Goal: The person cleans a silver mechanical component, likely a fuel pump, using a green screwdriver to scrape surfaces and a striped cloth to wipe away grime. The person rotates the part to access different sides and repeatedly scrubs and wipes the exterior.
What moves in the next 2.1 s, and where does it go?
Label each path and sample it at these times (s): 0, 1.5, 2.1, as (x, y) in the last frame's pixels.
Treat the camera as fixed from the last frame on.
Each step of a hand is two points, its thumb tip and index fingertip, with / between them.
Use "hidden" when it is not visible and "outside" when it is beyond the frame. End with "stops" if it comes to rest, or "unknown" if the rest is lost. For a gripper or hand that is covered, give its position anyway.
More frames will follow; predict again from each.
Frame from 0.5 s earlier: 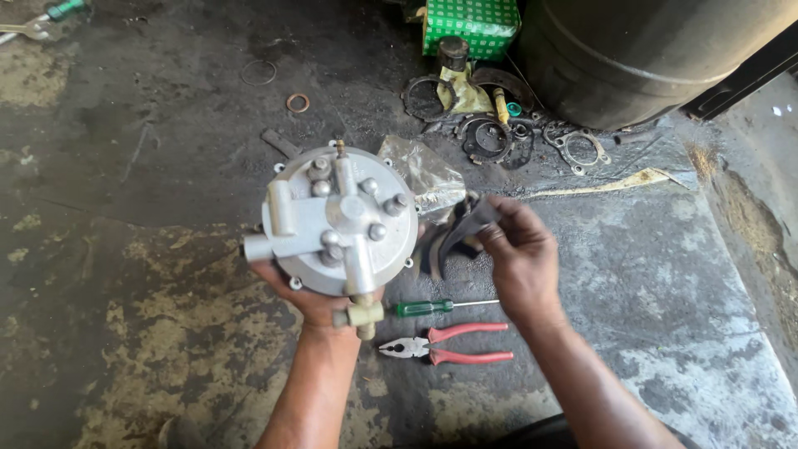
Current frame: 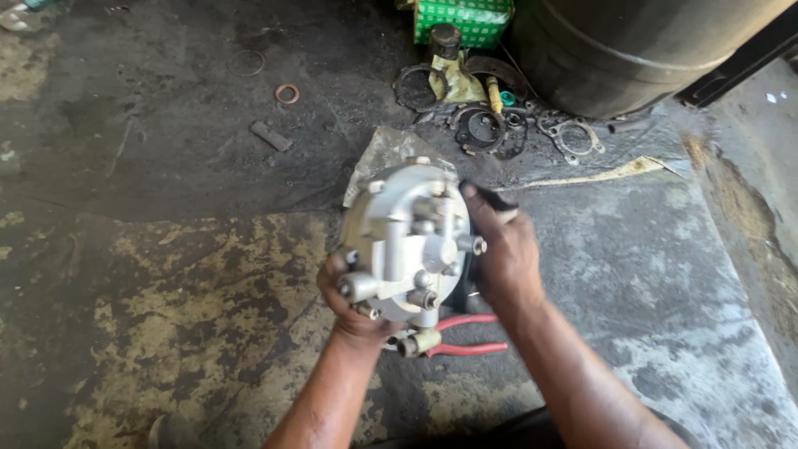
silver fuel pump: (407, 246) (369, 227) (363, 225)
dark striped cloth: (480, 231) (460, 196) (428, 248)
left hand: (323, 249)/(376, 213) (277, 237)/(334, 192) (282, 224)/(332, 175)
right hand: (474, 199)/(466, 202) (459, 228)/(450, 224) (418, 266)/(432, 244)

